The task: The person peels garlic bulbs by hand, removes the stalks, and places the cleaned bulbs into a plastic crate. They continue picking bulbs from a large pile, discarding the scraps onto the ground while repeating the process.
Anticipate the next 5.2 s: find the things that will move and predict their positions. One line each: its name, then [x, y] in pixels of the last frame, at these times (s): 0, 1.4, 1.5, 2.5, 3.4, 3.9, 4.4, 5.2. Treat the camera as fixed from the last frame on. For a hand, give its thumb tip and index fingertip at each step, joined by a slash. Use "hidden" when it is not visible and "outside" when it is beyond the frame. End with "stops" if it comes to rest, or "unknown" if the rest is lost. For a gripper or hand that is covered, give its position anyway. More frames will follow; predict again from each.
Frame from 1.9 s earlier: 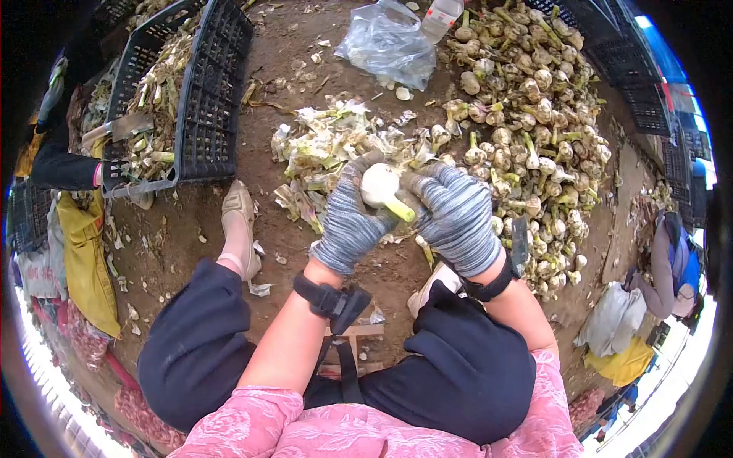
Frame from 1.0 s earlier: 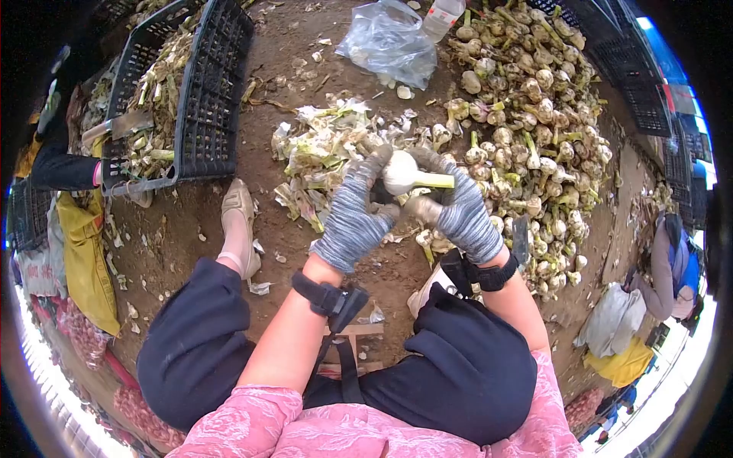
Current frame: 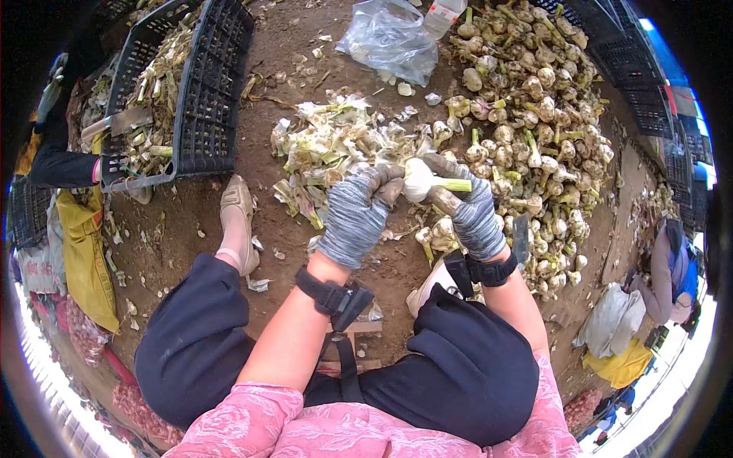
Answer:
garlic bulb with stalk: [419, 180] [543, 232] [572, 327] hidden hidden hidden hidden hidden
garlic bulb with stalk: hidden hidden hidden hidden [491, 234] [436, 204] [403, 194] [409, 183]
left hand: [397, 186]/[398, 171] [382, 170]/[380, 160] [391, 171]/[386, 160] [434, 220]/[432, 210] [508, 260]/[494, 207] [460, 228]/[446, 187] [425, 216]/[407, 172] [390, 173]/[400, 168]
right hand: [434, 190]/[431, 161] [545, 248]/[552, 241] [568, 338]/[573, 336] [562, 346]/[570, 341] [500, 239]/[497, 215] [450, 206]/[442, 187] [429, 193]/[425, 170] [433, 190]/[426, 186]

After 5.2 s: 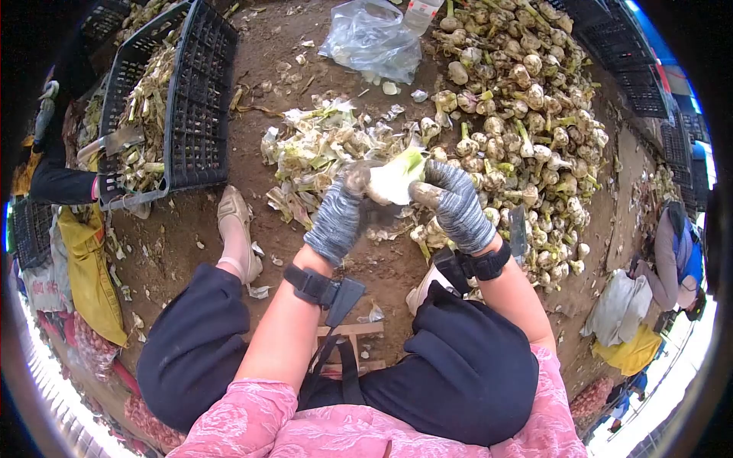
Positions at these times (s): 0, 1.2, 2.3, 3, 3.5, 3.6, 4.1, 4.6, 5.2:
garlic bulb with stalk: [391, 183] [376, 183] [377, 186] [368, 190] [376, 189] [371, 191] [368, 193] [372, 173] [555, 392]
left hand: [370, 174]/[382, 169] [341, 188]/[378, 159] [389, 207]/[376, 159] [358, 210]/[368, 168] [372, 198]/[373, 165] [361, 196]/[374, 166] [353, 200]/[366, 172] [358, 184]/[365, 163] [449, 225]/[451, 205]
right hand: [415, 188]/[409, 185] [463, 182]/[425, 161] [402, 194]/[400, 181] [432, 170]/[428, 163] [409, 180]/[400, 170] [409, 179]/[398, 169] [396, 195]/[392, 175] [409, 219]/[404, 184] [553, 383]/[560, 380]

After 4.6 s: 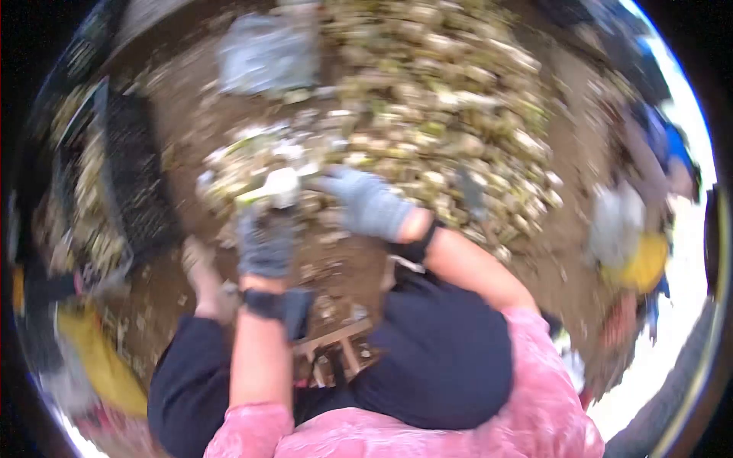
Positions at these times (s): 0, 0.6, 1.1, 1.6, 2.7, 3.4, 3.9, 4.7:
garlic bulb with stalk: [281, 187] [571, 332] hidden hidden hidden hidden hidden hidden
garlic bulb with stalk: hidden hidden hidden [521, 224] [321, 193] [255, 190] [258, 193] [281, 182]
left hand: [270, 201]/[273, 180] [371, 207]/[372, 187] [407, 220]/[406, 209] [416, 226]/[410, 211] [351, 207]/[334, 171] [317, 194]/[291, 151] [309, 197]/[284, 160] [307, 191]/[297, 160]
right hand: [329, 216]/[311, 185] [566, 324]/[572, 319] [547, 290]/[554, 283] [502, 215]/[504, 213] [355, 189]/[353, 177] [320, 174]/[311, 156] [337, 182]/[318, 160] [322, 185]/[309, 147]

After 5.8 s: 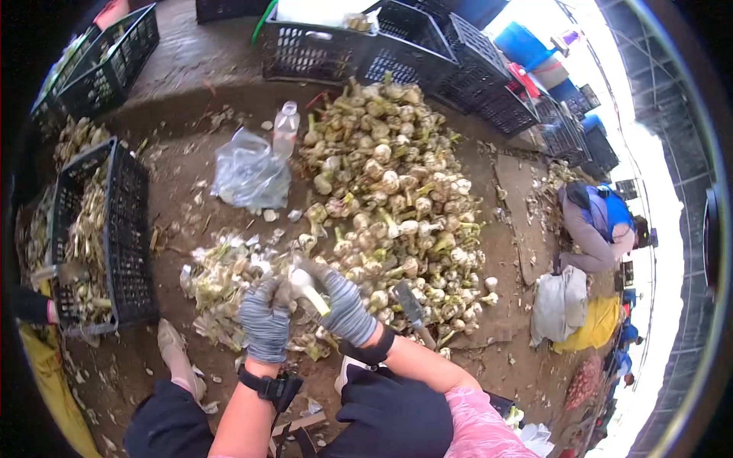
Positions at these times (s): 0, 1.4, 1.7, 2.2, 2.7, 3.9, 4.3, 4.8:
garlic bulb with stalk: [304, 283] [429, 31] hidden hidden hidden hidden hidden hidden
garlic bulb with stalk: hidden hidden [388, 180] [303, 263] [284, 287] [262, 272] [260, 287] [270, 270]
left hand: [288, 286]/[284, 280] [283, 278]/[279, 271] [279, 282]/[271, 275] [313, 289]/[285, 250] [297, 298]/[276, 270] [261, 282]/[264, 262] [266, 292]/[266, 270] [276, 283]/[263, 256]
right hand: [305, 296]/[308, 265] [421, 84]/[415, 81] [382, 182]/[390, 162] [314, 255]/[306, 245] [286, 281]/[284, 268] [302, 298]/[288, 277] [331, 241]/[311, 233] [275, 289]/[274, 254]

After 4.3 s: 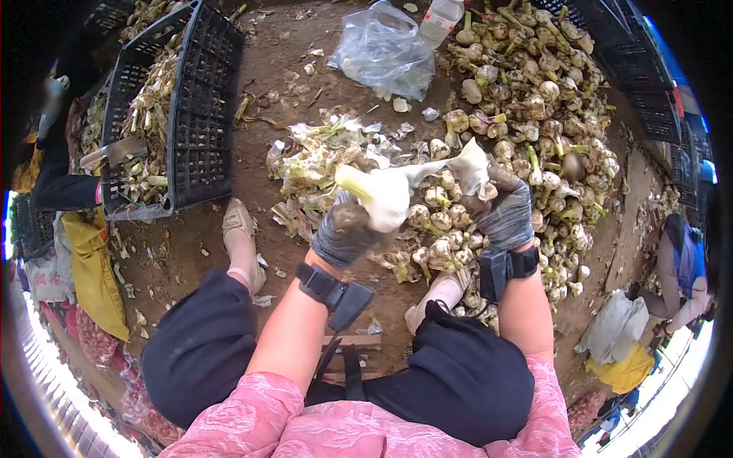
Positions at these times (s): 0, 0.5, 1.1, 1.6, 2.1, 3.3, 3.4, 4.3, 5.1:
garlic bulb with stalk: [384, 198] [410, 184] [431, 172] [441, 165] [396, 200] hidden hidden hidden hidden
garlic bulb with stalk: hidden hidden hidden hidden hidden [542, 107] [537, 109] [402, 193] [395, 176]
left hand: [392, 210]/[397, 178] [414, 204]/[400, 160] [362, 168]/[374, 160] [390, 180]/[344, 153] [386, 172]/[383, 174] [384, 178]/[385, 179] [377, 182]/[376, 185] [414, 215]/[391, 171] [392, 187]/[394, 166]
right hand: [497, 173]/[473, 152] [412, 213]/[424, 164] [449, 185]/[451, 170] [464, 176]/[448, 168] [402, 211]/[403, 211] [541, 112]/[549, 95] [530, 124]/[534, 101] [409, 187]/[414, 167] [424, 187]/[421, 168]

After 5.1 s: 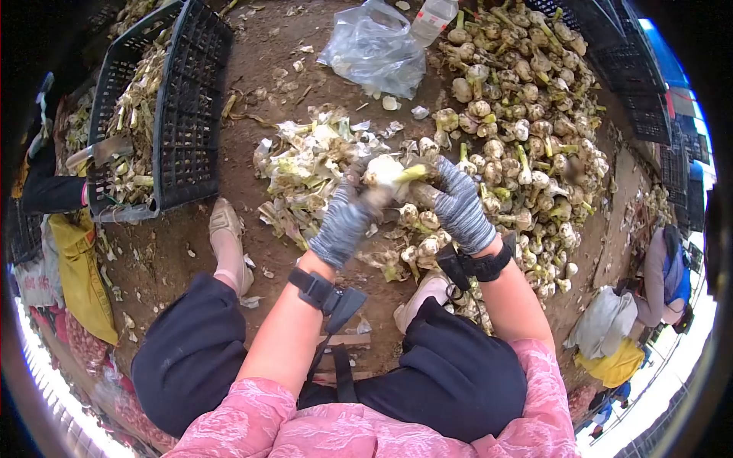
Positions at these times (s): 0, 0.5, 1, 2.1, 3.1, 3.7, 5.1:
garlic bulb with stalk: [386, 175] [368, 174] [368, 175] [379, 181] [382, 185] [368, 197] [327, 228]
left hand: [384, 187]/[385, 165] [356, 176]/[366, 160] [352, 178]/[360, 154] [382, 204]/[365, 162] [401, 210]/[376, 158] [392, 218]/[374, 170] [300, 220]/[332, 202]
right hand: [415, 187]/[413, 167] [428, 181]/[413, 170] [388, 196]/[393, 174] [387, 211]/[399, 155] [401, 194]/[409, 172] [405, 199]/[405, 190] [416, 186]/[402, 165]

